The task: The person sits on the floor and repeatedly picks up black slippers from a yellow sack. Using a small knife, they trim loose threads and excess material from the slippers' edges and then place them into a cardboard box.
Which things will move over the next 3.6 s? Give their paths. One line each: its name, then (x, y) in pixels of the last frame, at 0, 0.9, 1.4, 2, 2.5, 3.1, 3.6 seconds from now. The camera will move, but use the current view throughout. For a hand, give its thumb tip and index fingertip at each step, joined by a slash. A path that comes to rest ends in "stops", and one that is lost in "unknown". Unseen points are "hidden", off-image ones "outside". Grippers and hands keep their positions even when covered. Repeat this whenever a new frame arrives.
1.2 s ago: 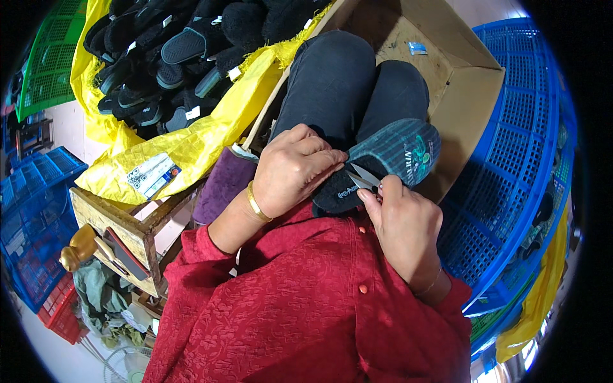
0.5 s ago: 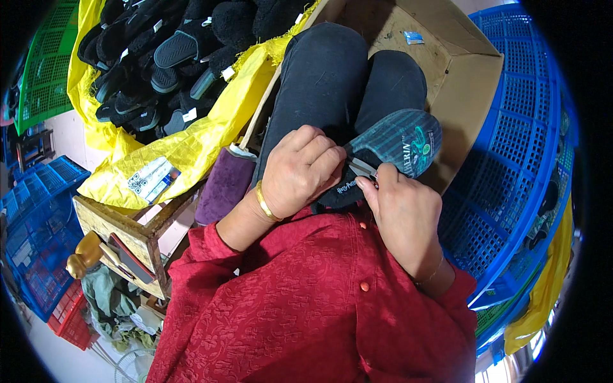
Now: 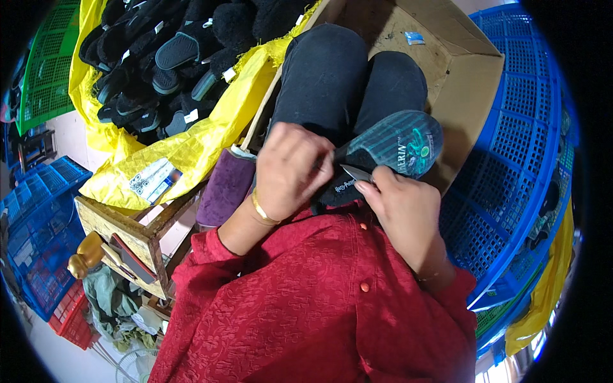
green plaid slipper with crest: (388, 155) (383, 157) (382, 159) (554, 216) hidden hidden hidden
small thread snips: (361, 174) (442, 133) (447, 145) hidden hidden (414, 143) (414, 199)
black slipper with grey sole: (234, 25) (234, 25) (234, 25) (234, 25) (231, 30) (306, 124) (376, 200)
left hand: (327, 155)/(327, 148) (350, 182)/(348, 174) (314, 177)/(304, 176) (238, 55)/(225, 52) (221, 43)/(234, 37) (338, 183)/(351, 176) (374, 195)/(385, 172)
right hand: (358, 188)/(381, 190) (427, 136)/(432, 132) (441, 146)/(441, 136) (536, 219)/(533, 222) (465, 141)/(456, 132) (371, 162)/(375, 125) (391, 209)/(393, 178)

